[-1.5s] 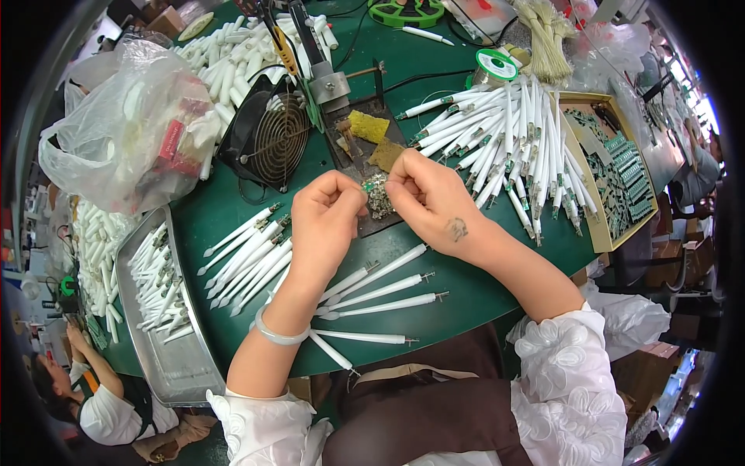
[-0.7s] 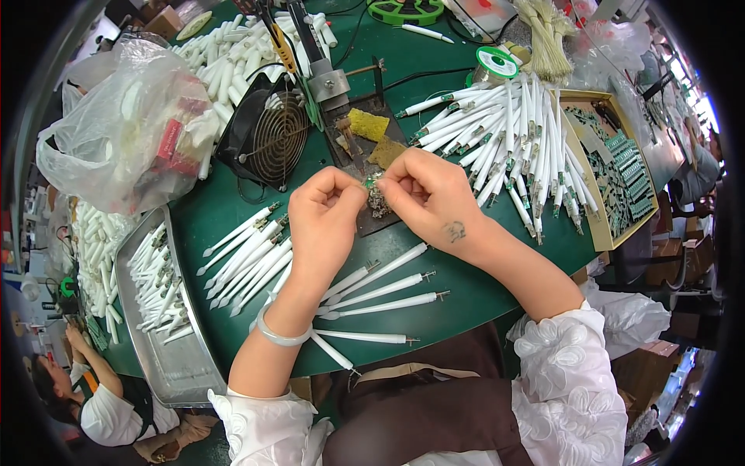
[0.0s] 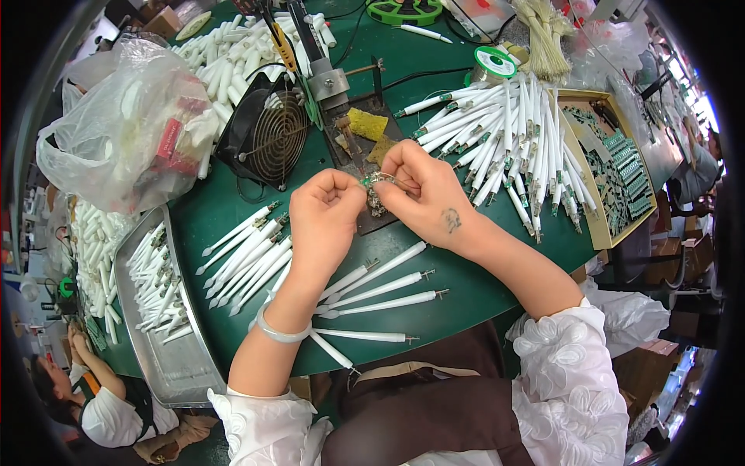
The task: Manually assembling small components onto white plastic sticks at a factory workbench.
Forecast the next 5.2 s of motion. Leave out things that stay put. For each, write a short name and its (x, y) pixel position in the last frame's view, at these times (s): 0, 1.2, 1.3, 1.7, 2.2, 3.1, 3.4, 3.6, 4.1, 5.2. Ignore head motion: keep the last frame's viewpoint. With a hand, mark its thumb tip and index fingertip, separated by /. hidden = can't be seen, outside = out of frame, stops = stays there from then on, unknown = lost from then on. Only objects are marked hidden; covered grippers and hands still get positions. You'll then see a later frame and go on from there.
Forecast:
white plastic stick with green circuit board: (362, 184) (352, 176) (351, 177) (321, 220) (253, 218) (246, 204) stops
white plastic stick with green circuit board: (345, 280) (345, 280) (345, 280) (345, 280) (328, 292) (366, 236) (369, 230) (368, 211) (365, 186) (368, 188)
thin solder wire: (389, 177) (381, 176) (383, 176) (392, 193) (385, 247) (386, 220) (384, 216) (387, 198) (377, 184) (388, 179)
left hand: (361, 190)/(362, 195) (349, 183)/(352, 185) (348, 185)/(351, 186) (335, 212)/(334, 213) (273, 233)/(267, 220) (367, 243)/(365, 240) (363, 234)/(364, 238) (359, 213)/(361, 219) (355, 190)/(361, 195) (363, 195)/(365, 201)
right hand: (382, 188)/(392, 179) (387, 186)/(397, 187) (390, 185)/(400, 186) (397, 197)/(408, 195) (385, 258)/(385, 250) (383, 235)/(383, 224) (382, 227)/(384, 216) (389, 211)/(398, 205) (383, 190)/(391, 189) (384, 192)/(390, 185)

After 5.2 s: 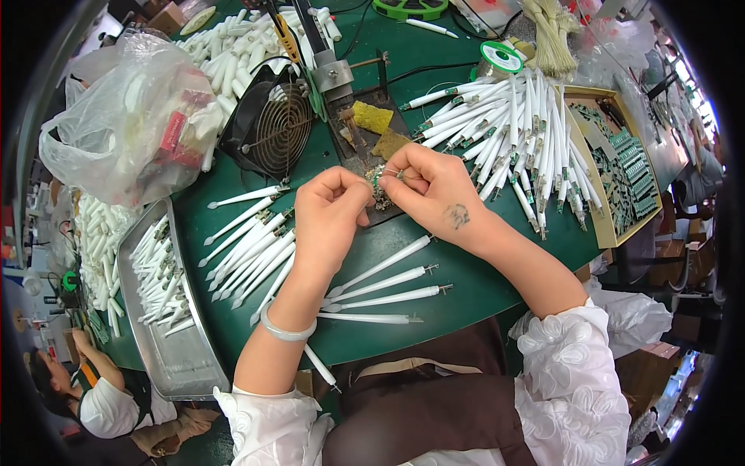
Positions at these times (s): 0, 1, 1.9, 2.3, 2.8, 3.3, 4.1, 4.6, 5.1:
white plastic stick with green circuit board: (371, 182) (369, 174) (339, 194) (274, 219) hidden hidden hidden hidden hidden
white plastic stick with green circuit board: (382, 264) (382, 264) (382, 264) (372, 257) (372, 224) (354, 234) (370, 213) (369, 213) (354, 233)
thin solder wire: (391, 172) (379, 171) (429, 203) (434, 218) (409, 223) (403, 219) (396, 215) stops
left hand: (366, 188)/(368, 194) (362, 178)/(364, 180) (339, 202)/(339, 204) (267, 222)/(263, 215) (377, 228)/(375, 224) (377, 225)/(374, 222) (372, 218)/(371, 217) (372, 218)/(371, 217) (375, 224)/(373, 220)
right hand: (387, 186)/(393, 178) (383, 178)/(391, 177) (438, 219)/(435, 202) (439, 228)/(435, 218) (409, 219)/(402, 211) (403, 218)/(395, 208) (400, 219)/(387, 205) (399, 218)/(384, 201) (395, 219)/(393, 209)

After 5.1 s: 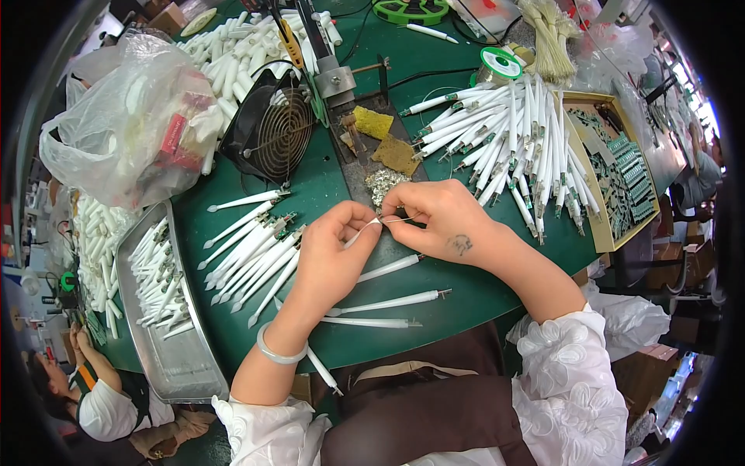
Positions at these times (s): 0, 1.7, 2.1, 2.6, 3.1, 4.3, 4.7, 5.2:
white plastic stick with green circuit board: (354, 238) (374, 199) (374, 185) (372, 179) (369, 181) (354, 191) (272, 230) hidden
white plastic stick with green circuit board: (378, 271) (378, 271) (378, 271) (378, 271) (378, 271) (378, 271) (371, 274) (389, 229)
thin solder wire: (397, 219) (390, 191) (398, 186) (383, 178) (388, 182) (394, 197) (431, 237) (413, 211)
left hand: (375, 228)/(373, 225) (368, 206)/(370, 208) (366, 189)/(370, 191) (363, 183)/(367, 183) (360, 184)/(364, 185) (350, 198)/(350, 196) (279, 228)/(275, 221) (387, 235)/(386, 231)
right hand: (395, 225)/(393, 214) (391, 201)/(396, 196) (389, 190)/(398, 187) (388, 187)/(393, 184) (386, 191)/(391, 186) (402, 206)/(406, 199) (438, 249)/(435, 237) (412, 224)/(414, 218)

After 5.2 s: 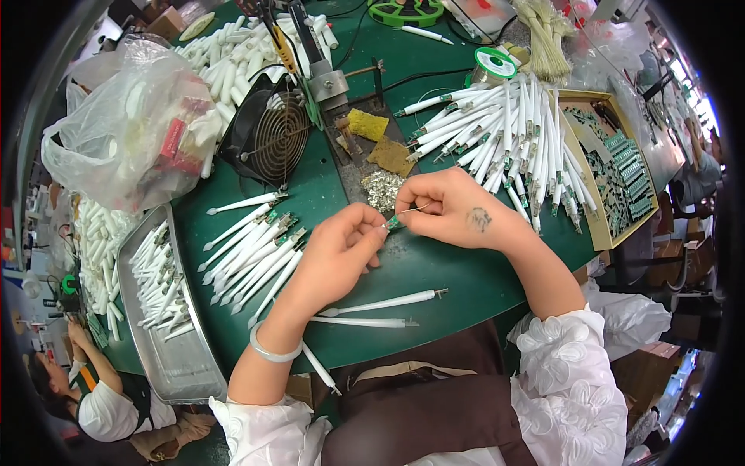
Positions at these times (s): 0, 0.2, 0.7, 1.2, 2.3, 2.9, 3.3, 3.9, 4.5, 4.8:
white plastic stick with green circuit board: (384, 228) (384, 229) (375, 210) (368, 182) (367, 186) (366, 186) (365, 183) (364, 179) (357, 184) (326, 216)
thin solder wire: (409, 211) (404, 211) (392, 195) (377, 181) (390, 183) (389, 182) (380, 180) (379, 178) (403, 158) (414, 186)
left hand: (383, 235)/(383, 231) (382, 230)/(384, 227) (368, 212)/(372, 214) (356, 187)/(362, 188) (361, 193)/(365, 193) (366, 197)/(366, 197) (361, 191)/(362, 190) (359, 186)/(360, 186) (356, 195)/(355, 195) (343, 207)/(339, 208)
right hand: (408, 224)/(410, 217) (401, 222)/(409, 216) (396, 208)/(404, 202) (381, 190)/(388, 185) (382, 193)/(387, 182) (379, 190)/(386, 185) (384, 187)/(390, 185) (379, 186)/(385, 181) (406, 162)/(413, 167) (411, 195)/(422, 189)

